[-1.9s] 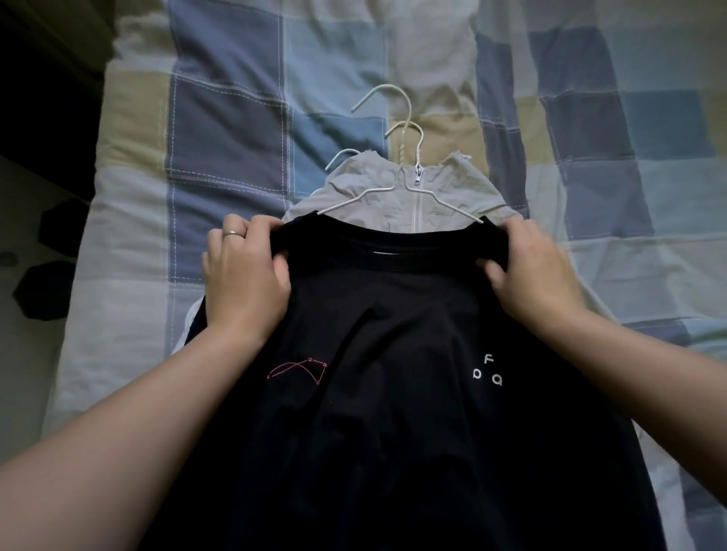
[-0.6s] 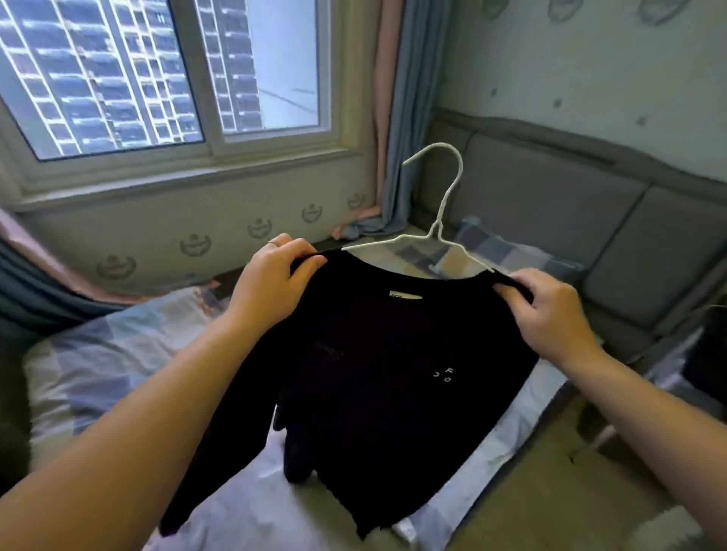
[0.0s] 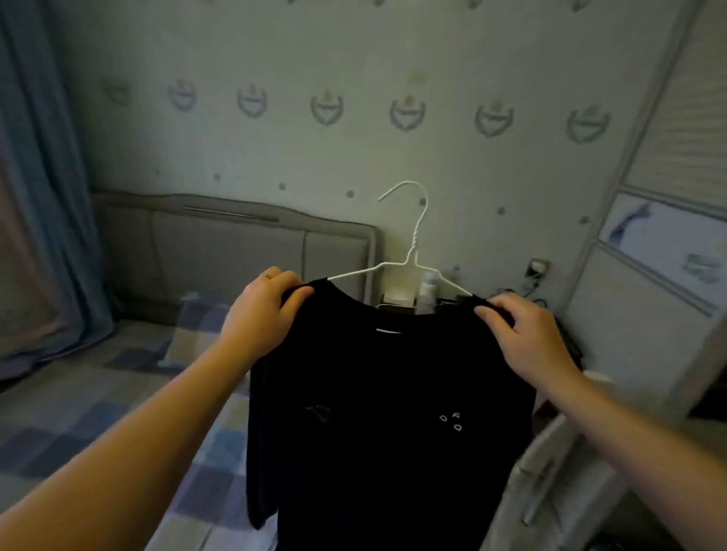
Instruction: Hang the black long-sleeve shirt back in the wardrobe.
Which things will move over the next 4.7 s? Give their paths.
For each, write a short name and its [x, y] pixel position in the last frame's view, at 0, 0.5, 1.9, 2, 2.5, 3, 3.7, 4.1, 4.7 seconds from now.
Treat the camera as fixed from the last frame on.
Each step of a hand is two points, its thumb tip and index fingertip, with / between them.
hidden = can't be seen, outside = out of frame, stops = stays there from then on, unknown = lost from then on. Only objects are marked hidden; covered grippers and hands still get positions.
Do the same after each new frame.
black long-sleeve shirt on hanger: [392, 432] [591, 352] outside outside outside outside outside hidden hidden
left hand: [306, 287]/[302, 292] [541, 225]/[536, 231] outside outside outside outside unknown
right hand: [478, 307]/[479, 318] outside unknown

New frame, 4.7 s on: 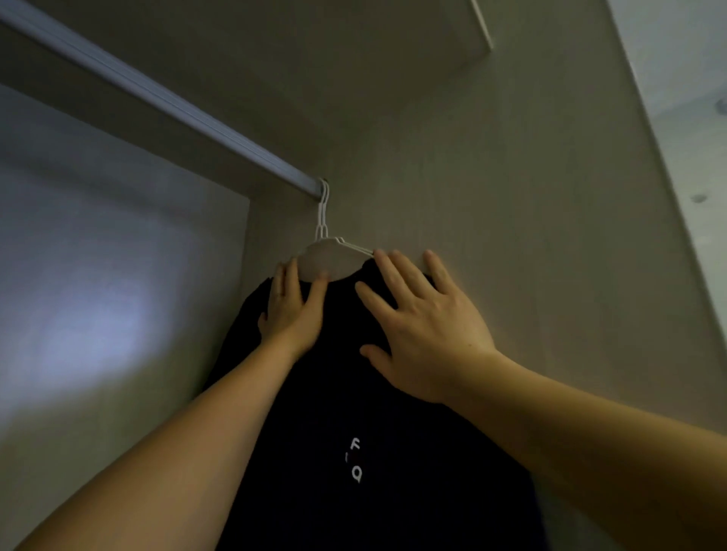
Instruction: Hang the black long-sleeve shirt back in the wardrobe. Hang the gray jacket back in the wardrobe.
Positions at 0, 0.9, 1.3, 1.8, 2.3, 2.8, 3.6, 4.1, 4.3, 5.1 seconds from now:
black long-sleeve shirt on hanger: [363, 432] outside stops

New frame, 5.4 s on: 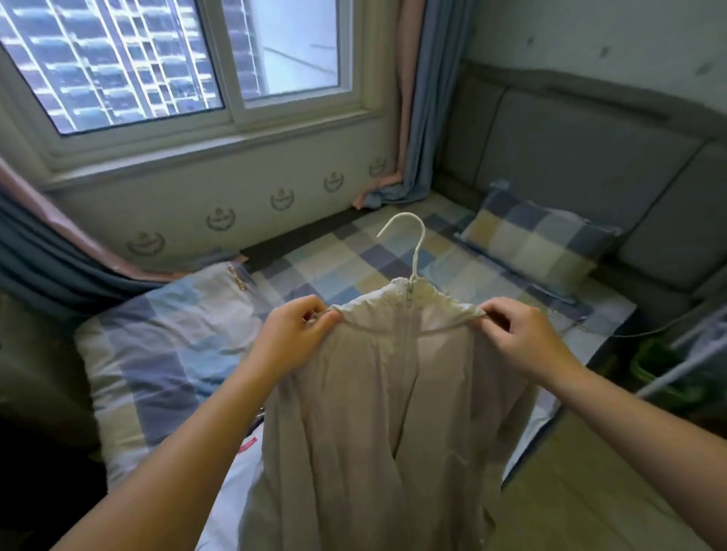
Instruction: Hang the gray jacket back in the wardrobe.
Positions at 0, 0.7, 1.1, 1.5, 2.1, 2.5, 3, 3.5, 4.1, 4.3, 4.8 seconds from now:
gray zip jacket on hanger: [392, 426] outside outside outside hidden hidden hidden hidden hidden hidden hidden
left hand: [340, 312]/[333, 320] outside outside outside unknown
right hand: [476, 320]/[471, 320] outside outside unknown

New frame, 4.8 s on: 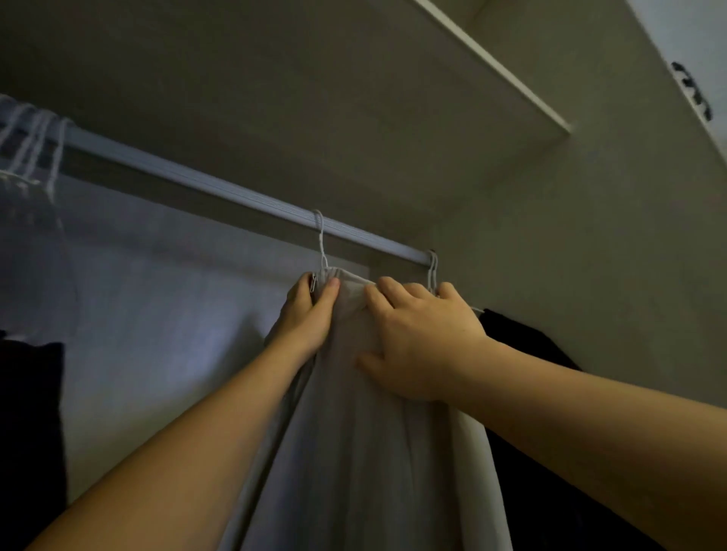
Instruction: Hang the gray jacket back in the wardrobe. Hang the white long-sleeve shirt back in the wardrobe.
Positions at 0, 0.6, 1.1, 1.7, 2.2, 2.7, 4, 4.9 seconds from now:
gray zip jacket on hanger: [369, 437] [497, 433] [507, 460] outside stops
left hand: [334, 271]/[321, 280] [441, 298]/[414, 298] [440, 312]/[413, 306] outside unknown
right hand: [347, 350]/[363, 278] [473, 377]/[474, 301] [487, 380]/[478, 316] unknown

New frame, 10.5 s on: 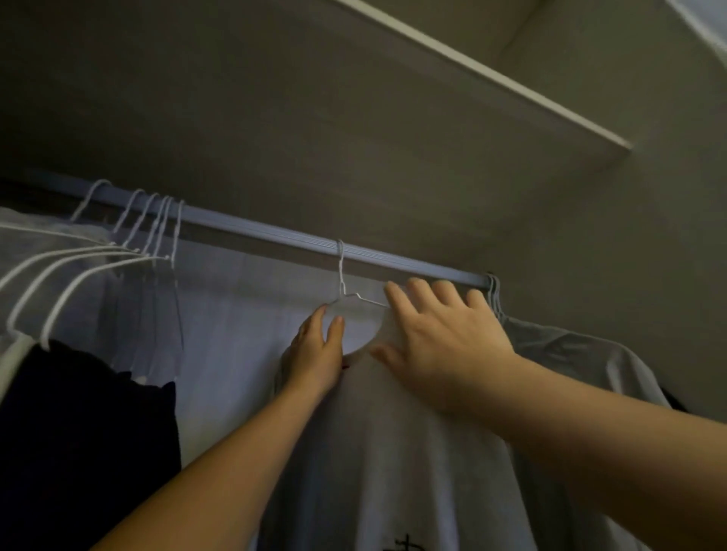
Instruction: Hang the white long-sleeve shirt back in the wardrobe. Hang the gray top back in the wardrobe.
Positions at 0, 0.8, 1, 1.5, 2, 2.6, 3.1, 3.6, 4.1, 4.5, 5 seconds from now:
white long-sleeve shirt on hanger: [392, 454] [508, 469] [540, 472] [568, 476] outside outside hidden hidden hidden hidden hidden
left hand: [339, 314]/[325, 303] [447, 325]/[425, 318] [480, 329]/[453, 323] [498, 342]/[470, 333] [620, 441]/[568, 382] unknown
right hand: [366, 337]/[388, 280] [504, 387]/[507, 311] [535, 389]/[539, 315] [548, 391]/[552, 323] outside unknown

